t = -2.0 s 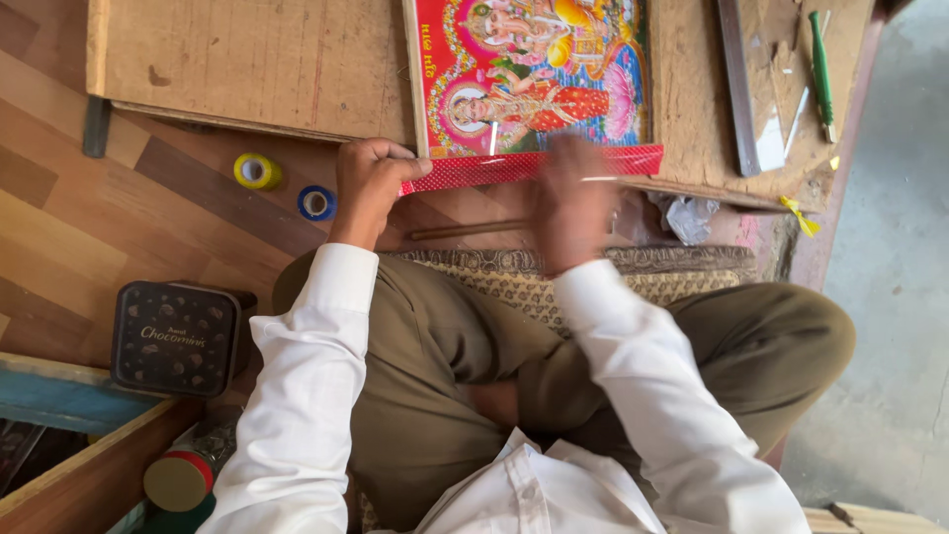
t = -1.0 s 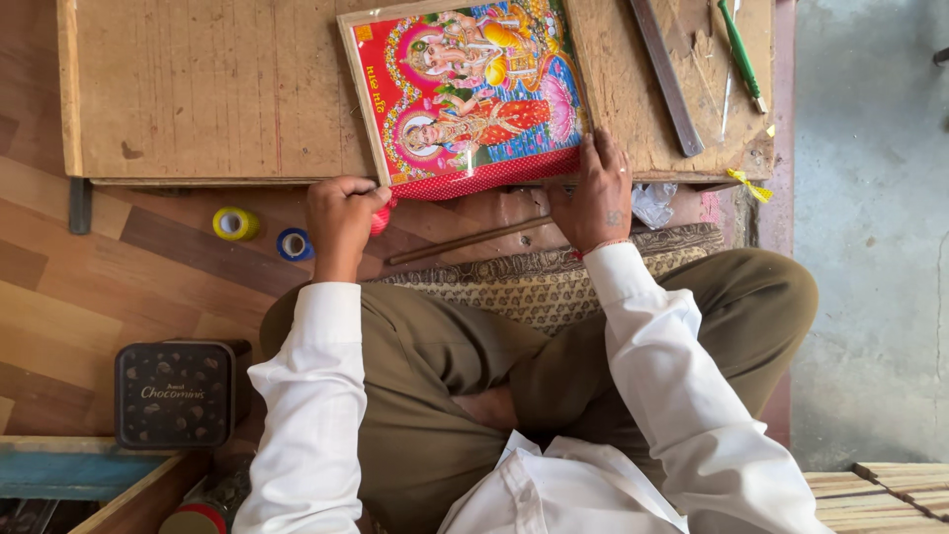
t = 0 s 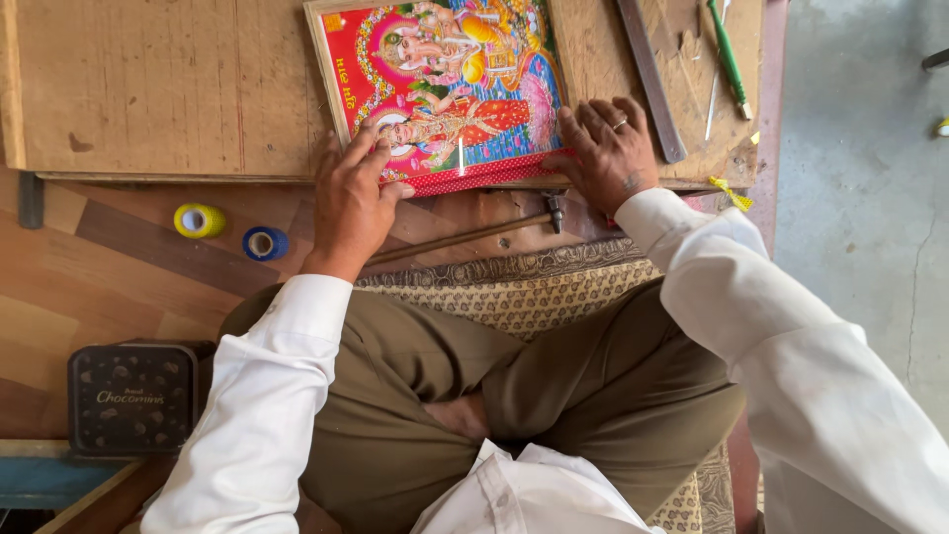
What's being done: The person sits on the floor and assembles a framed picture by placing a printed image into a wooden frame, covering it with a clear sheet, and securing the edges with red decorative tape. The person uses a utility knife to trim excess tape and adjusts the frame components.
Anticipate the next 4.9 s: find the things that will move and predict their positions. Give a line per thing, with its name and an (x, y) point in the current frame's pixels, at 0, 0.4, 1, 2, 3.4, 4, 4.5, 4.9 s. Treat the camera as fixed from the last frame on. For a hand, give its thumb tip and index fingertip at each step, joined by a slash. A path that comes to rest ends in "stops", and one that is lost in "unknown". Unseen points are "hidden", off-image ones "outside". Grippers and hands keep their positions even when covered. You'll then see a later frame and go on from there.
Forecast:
wooden-framed deity picture: (442, 82) (441, 76) (441, 85) (529, 110) (464, 111) (443, 120) (420, 120) (438, 122)
red polka-dot tape roll: hidden hidden hidden (501, 252) (711, 18) (700, 41) (687, 36) (702, 37)
left hand: (414, 191)/(386, 141) (445, 183)/(391, 140) (443, 184)/(388, 137) (443, 180)/(447, 183) (301, 56)/(308, 67) (297, 55)/(308, 80) (299, 59)/(304, 65) (375, 99)/(359, 32)
right hand: (541, 161)/(564, 106) (514, 166)/(566, 103) (534, 162)/(563, 103) (555, 155)/(555, 138) (513, 48)/(538, 41) (507, 31)/(517, 6) (416, 102)/(418, 67) (424, 105)/(412, 59)

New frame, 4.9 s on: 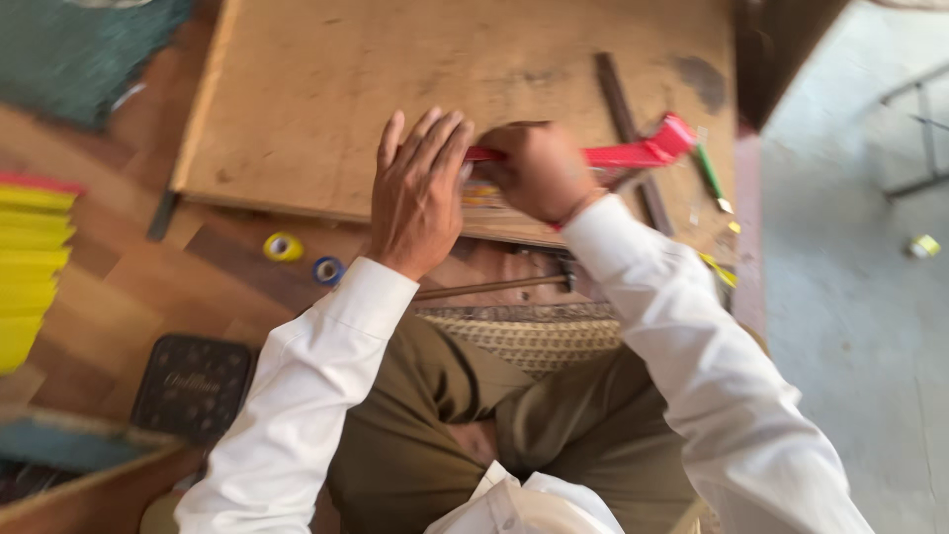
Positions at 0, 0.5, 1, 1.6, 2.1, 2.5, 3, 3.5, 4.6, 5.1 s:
wooden-framed deity picture: (489, 181) (481, 179) (488, 185) (487, 186) (505, 179) (511, 177) (510, 171) (484, 175) (483, 182) (483, 183)
red polka-dot tape roll: (672, 138) (650, 134) (674, 156) (666, 165) (660, 168) (653, 166) (656, 219) (538, 286) (526, 289) (447, 295)
left hand: (451, 160)/(448, 118) (583, 176)/(603, 138) (586, 181)/(620, 146) (641, 171)/(636, 158) (574, 172)/(565, 159) (409, 152)/(393, 134) (476, 250)/(463, 245) (430, 190)/(423, 192) (532, 325)/(525, 295) (463, 317)/(449, 305)
right hand: (480, 170)/(477, 140) (680, 134)/(656, 130) (664, 150)/(681, 150) (658, 159)/(665, 161) (660, 151)/(689, 148) (658, 134)/(679, 112) (605, 169)/(619, 156) (559, 242)/(549, 239) (542, 246)/(534, 253) (540, 245)/(533, 253)

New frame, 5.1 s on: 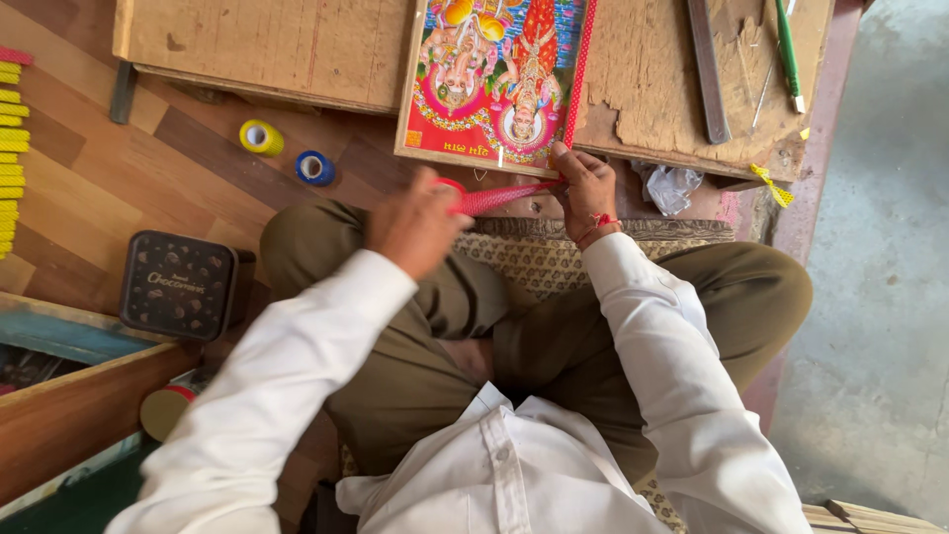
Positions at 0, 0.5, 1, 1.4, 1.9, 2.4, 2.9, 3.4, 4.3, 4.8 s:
wooden-framed deity picture: (497, 59) (498, 69) (498, 79) (501, 84) (501, 86) (505, 82) (509, 72) (517, 51) (579, 23) outside
red polka-dot tape roll: (448, 197) (368, 166) (378, 159) (385, 164) (382, 167) (394, 175) (408, 179) (426, 190) (635, 223) outside
left hand: (464, 223)/(449, 209) (396, 175)/(374, 147) (406, 162)/(394, 148) (406, 155)/(398, 151) (403, 154)/(399, 151) (417, 159)/(414, 156) (423, 160)/(426, 160) (449, 166)/(451, 168) (429, 81)/(411, 62) (569, 81)/(552, 71)
right hand: (560, 143)/(551, 152) (584, 155)/(574, 152) (565, 179)/(572, 168) (567, 176)/(574, 171) (566, 177)/(575, 166) (588, 157)/(596, 148) (450, 144)/(483, 150) (476, 140)/(485, 134) (640, 169)/(646, 118) outside

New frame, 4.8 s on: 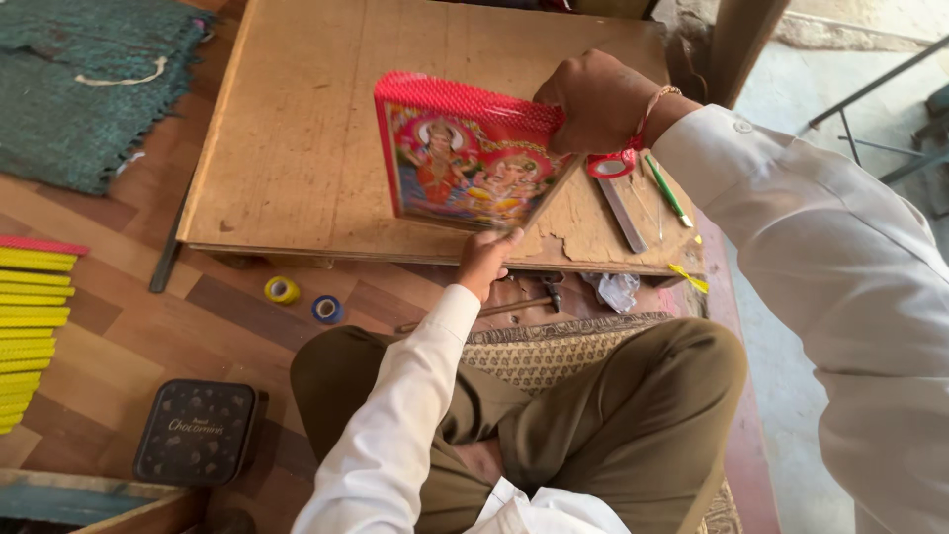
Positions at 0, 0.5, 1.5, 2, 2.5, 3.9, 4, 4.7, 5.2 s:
wooden-framed deity picture: (474, 160) (485, 182) (484, 185) (483, 182) (483, 178) (475, 168) (473, 169) (467, 174) (469, 177)
red polka-dot tape roll: (611, 160) (608, 172) (607, 169) hidden hidden (607, 132) (606, 132) (609, 137) (599, 132)
left hand: (524, 226)/(510, 221) (521, 118)/(516, 120) (529, 109)/(508, 116) unknown
right hand: (557, 152)/(539, 118) (553, 164)/(536, 131) (561, 117)/(571, 121) unknown

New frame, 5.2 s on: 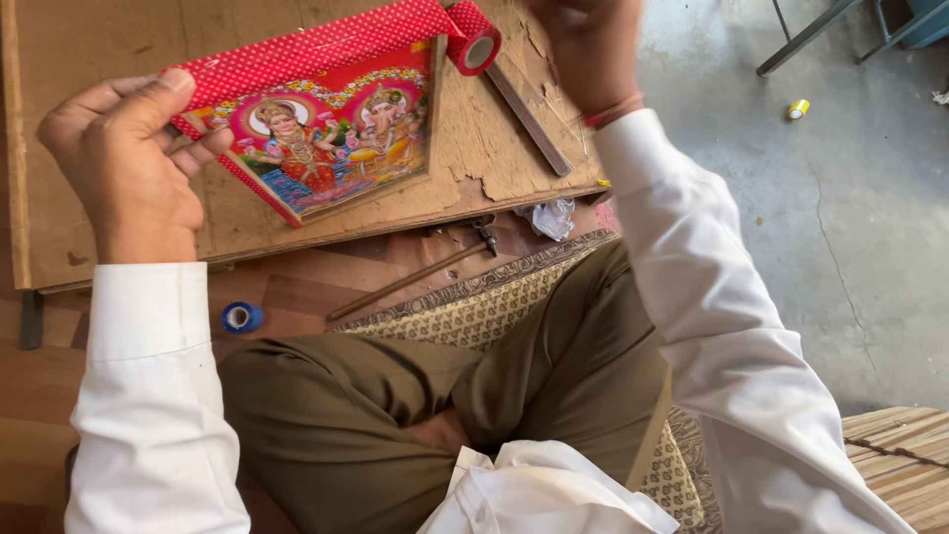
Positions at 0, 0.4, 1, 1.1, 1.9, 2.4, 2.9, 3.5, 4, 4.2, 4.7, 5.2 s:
wooden-framed deity picture: (329, 131) (324, 126) (322, 124) (323, 125) (334, 115) (335, 128) (332, 140) (330, 143) (328, 153) (336, 135) (342, 123) (321, 124)
red polka-dot tape roll: (472, 40) (462, 48) (463, 46) (463, 44) (475, 31) (492, 47) (495, 61) (486, 81) (503, 86) (485, 86) (480, 44) (476, 32)
clear glass strip: hidden hidden hidden hidden hidden (380, 44) (369, 41) (340, 45) (326, 17) outside hidden hidden
left hand: (171, 78)/(169, 84) (154, 87)/(150, 89) (154, 81)/(148, 92) (157, 78)/(149, 91) (180, 64)/(187, 75) (201, 88)/(209, 103) (215, 110)/(225, 124) (225, 118)/(236, 134) (233, 135)/(244, 150) (226, 115)/(237, 133) (192, 79)/(199, 94) (195, 78)/(204, 83)
right hand: (534, 4)/outside (560, 135)/(572, 128) (582, 122)/(575, 121) (581, 121)/(577, 120) (538, 111)/(542, 108) (417, 144)/(418, 51) (406, 120)/(409, 38) (384, 159)/(375, 58) (371, 113)/(355, 3) (583, 3)/outside (572, 80)/(577, 48) (352, 77)/(335, 40)

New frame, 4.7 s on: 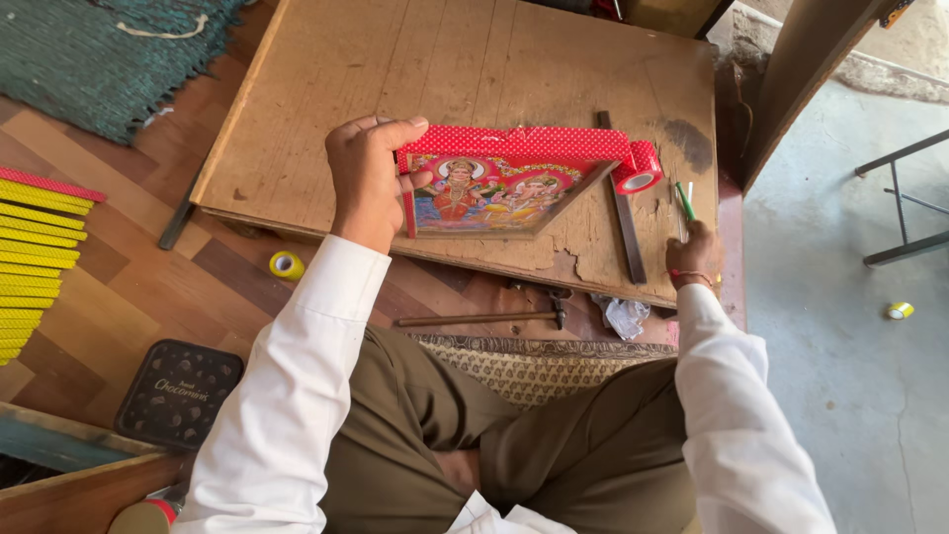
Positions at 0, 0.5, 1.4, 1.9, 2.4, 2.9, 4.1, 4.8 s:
red polka-dot tape roll: (636, 168) (640, 160) hidden hidden (635, 146) (637, 150) (642, 163) (649, 151)
left hand: (415, 120)/(412, 131) (417, 120)/(419, 124) (496, 154)/(492, 126) (434, 139)/(420, 119) (510, 139)/(501, 115) (494, 133)/(510, 94) (510, 120)/(508, 126) (506, 146)/(516, 119)
right hand: (686, 213)/(700, 189) (530, 158)/(534, 132) (552, 152)/(549, 125) (588, 149)/(590, 123) (509, 210)/(534, 214) (463, 225)/(493, 209) (517, 160)/(526, 121) (532, 150)/(539, 126)

